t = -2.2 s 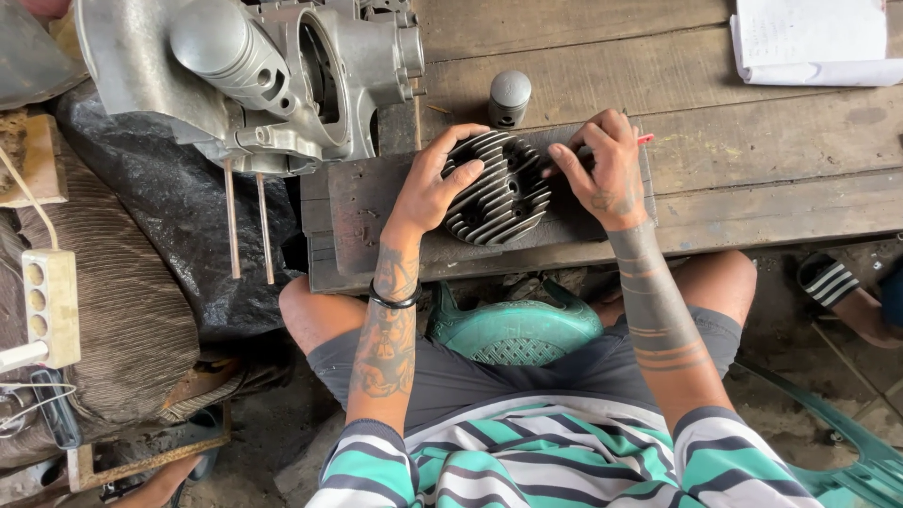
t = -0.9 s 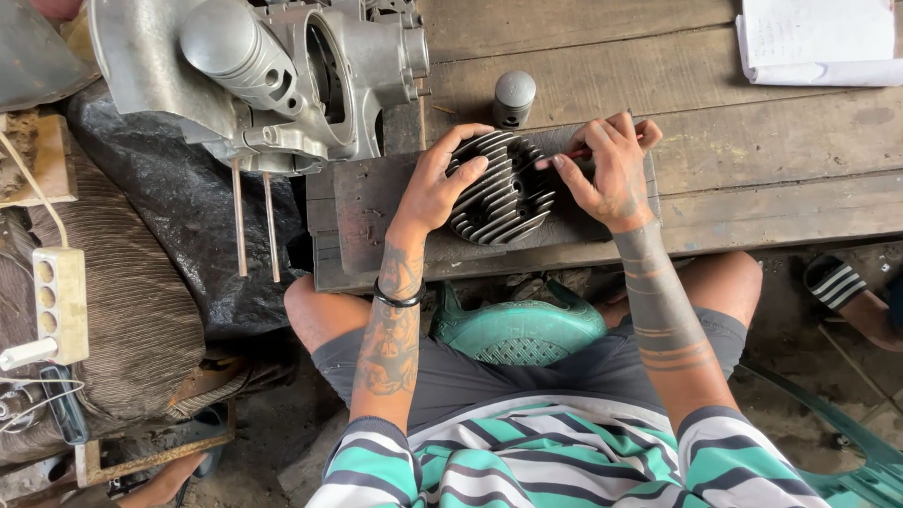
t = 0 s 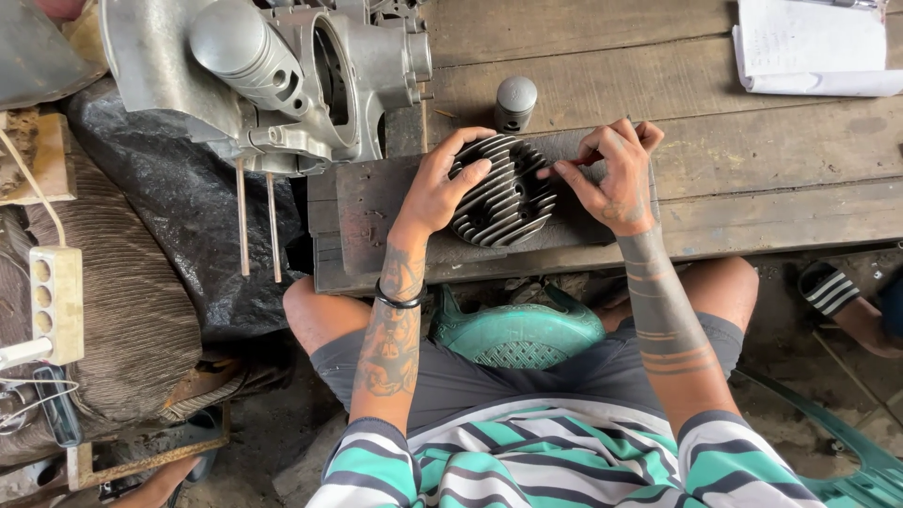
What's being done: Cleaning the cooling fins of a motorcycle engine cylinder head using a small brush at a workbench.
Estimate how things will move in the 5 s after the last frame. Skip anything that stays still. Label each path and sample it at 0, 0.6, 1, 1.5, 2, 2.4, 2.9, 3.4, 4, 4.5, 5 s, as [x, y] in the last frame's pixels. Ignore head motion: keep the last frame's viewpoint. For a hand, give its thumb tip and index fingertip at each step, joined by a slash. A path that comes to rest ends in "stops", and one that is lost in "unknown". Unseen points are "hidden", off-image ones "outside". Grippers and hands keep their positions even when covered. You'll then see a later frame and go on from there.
small pink-handled brush: [588, 161] [597, 155] [593, 161] [594, 158] [598, 152] [601, 151] [602, 150] [602, 152] [604, 151] [595, 156] [594, 157]
right hand: [553, 162]/[581, 159] [567, 153]/[589, 155] [561, 158]/[581, 159] [563, 152]/[582, 152] [566, 145]/[585, 145] [576, 138]/[588, 147] [571, 137]/[588, 149] [574, 134]/[589, 143] [575, 133]/[589, 143] [564, 142]/[580, 151] [562, 145]/[578, 151]

